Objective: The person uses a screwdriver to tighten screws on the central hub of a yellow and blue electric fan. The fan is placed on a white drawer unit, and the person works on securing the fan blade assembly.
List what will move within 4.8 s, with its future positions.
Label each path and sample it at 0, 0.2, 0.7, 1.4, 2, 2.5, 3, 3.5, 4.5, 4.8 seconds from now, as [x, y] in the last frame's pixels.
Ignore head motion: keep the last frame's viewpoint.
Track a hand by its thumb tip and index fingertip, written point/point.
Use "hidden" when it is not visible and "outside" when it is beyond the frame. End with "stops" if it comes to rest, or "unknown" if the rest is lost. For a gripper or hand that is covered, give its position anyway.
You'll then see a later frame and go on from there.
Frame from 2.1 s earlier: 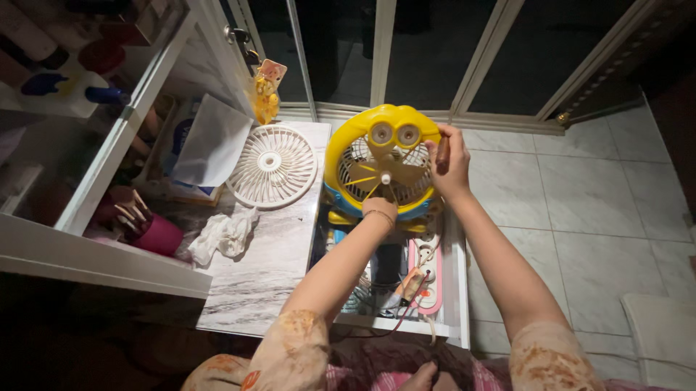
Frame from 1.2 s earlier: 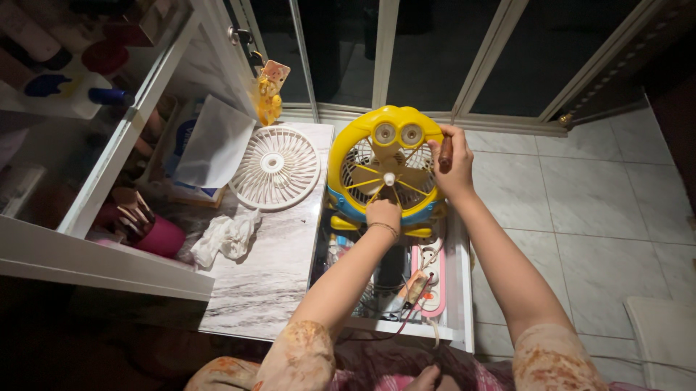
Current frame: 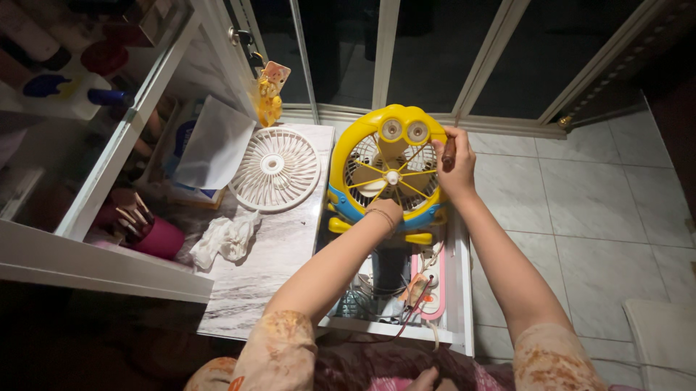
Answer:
screwdriver with brown handle: [449, 150] [450, 150] [450, 151] [449, 151] [449, 151] [450, 151] [456, 146] [448, 142] [420, 170] [423, 173]
left hand: [383, 229]/[389, 219] [391, 217]/[394, 214] [391, 214]/[392, 214] [393, 211]/[392, 212] [392, 213]/[391, 215] [399, 235]/[393, 221] [389, 181]/[391, 172] [395, 169]/[393, 164] [399, 178]/[397, 155] [394, 175]/[402, 161]
right hand: [433, 140]/[445, 131] [435, 140]/[446, 131] [434, 139]/[444, 131] [434, 140]/[446, 131] [434, 141]/[446, 132] [437, 139]/[447, 131] [436, 141]/[450, 132] [429, 140]/[445, 126] [411, 171]/[412, 158] [419, 171]/[416, 161]

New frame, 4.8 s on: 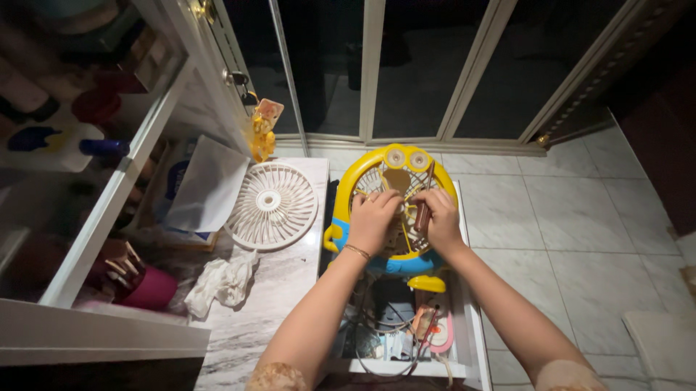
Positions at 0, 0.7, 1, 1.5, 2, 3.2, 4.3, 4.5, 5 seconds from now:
screwdriver with brown handle: [423, 210] [421, 210] [419, 220] [418, 222] [414, 222] [415, 224] [427, 222] [426, 222] [416, 221]
left hand: [394, 213]/[402, 199] [403, 222]/[397, 200] [402, 213]/[404, 206] [403, 213]/[402, 209] [401, 211]/[399, 206] [403, 224]/[403, 212] [403, 219]/[404, 210] stops
right hand: [419, 208]/[416, 198] [417, 208]/[414, 197] [412, 216]/[410, 208] [408, 218]/[410, 208] [406, 215]/[408, 208] [413, 220]/[411, 210] [417, 211]/[420, 205] [414, 212]/[418, 206] [409, 216]/[413, 207]

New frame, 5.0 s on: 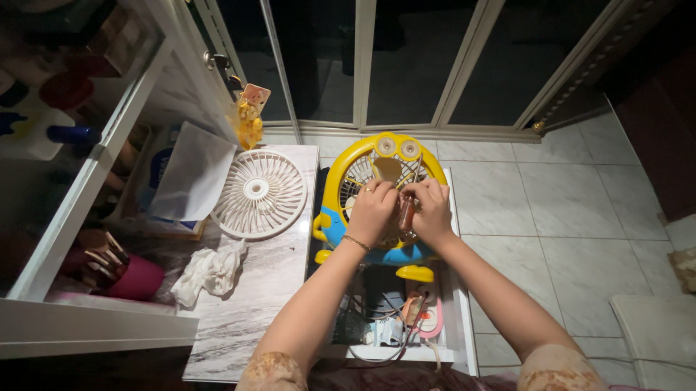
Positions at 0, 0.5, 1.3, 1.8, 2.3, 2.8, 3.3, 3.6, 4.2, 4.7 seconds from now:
screwdriver with brown handle: [408, 206] [417, 200] [407, 203] [396, 206] [396, 204] [398, 205] [397, 203] [401, 202] [455, 178] [433, 189]
right hand: [401, 201]/[405, 192] [399, 199]/[409, 190] [403, 204]/[405, 192] [404, 202]/[401, 191] [403, 199]/[399, 193] [406, 202]/[402, 196] [404, 199]/[400, 193] [409, 197]/[407, 192] [429, 176]/[425, 178] [414, 193]/[423, 181]

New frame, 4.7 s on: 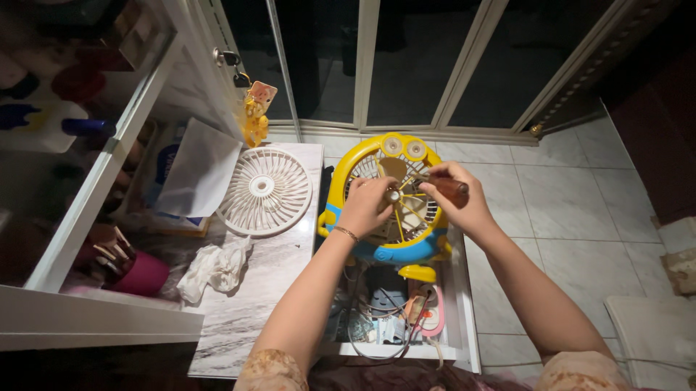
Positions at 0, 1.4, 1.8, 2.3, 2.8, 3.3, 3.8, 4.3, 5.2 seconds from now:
screwdriver with brown handle: [442, 186] [421, 188] [417, 186] [418, 180] [417, 184] [425, 185] hidden hidden hidden
right hand: [423, 189]/[431, 177] [408, 199]/[412, 182] [414, 199]/[416, 173] [416, 184]/[407, 168] [418, 193]/[411, 175] [432, 182]/[425, 163] [403, 200]/[403, 192] [402, 196]/[405, 190] [405, 193]/[406, 189]

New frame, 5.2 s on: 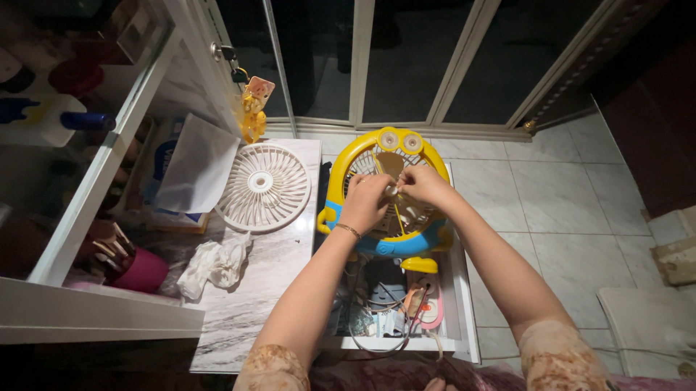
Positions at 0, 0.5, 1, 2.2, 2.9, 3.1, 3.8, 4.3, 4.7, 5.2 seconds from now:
screwdriver with brown handle: hidden hidden hidden [435, 183] [428, 183] [424, 183] [419, 186] [415, 180] stops
right hand: [400, 188]/[401, 184] [399, 187]/[400, 183] [399, 190]/[400, 186] [431, 189]/[439, 176] [422, 187]/[432, 175] [412, 190]/[427, 178] [414, 198]/[415, 184] [404, 190]/[417, 178] [400, 184]/[419, 173] [404, 180]/[415, 173]

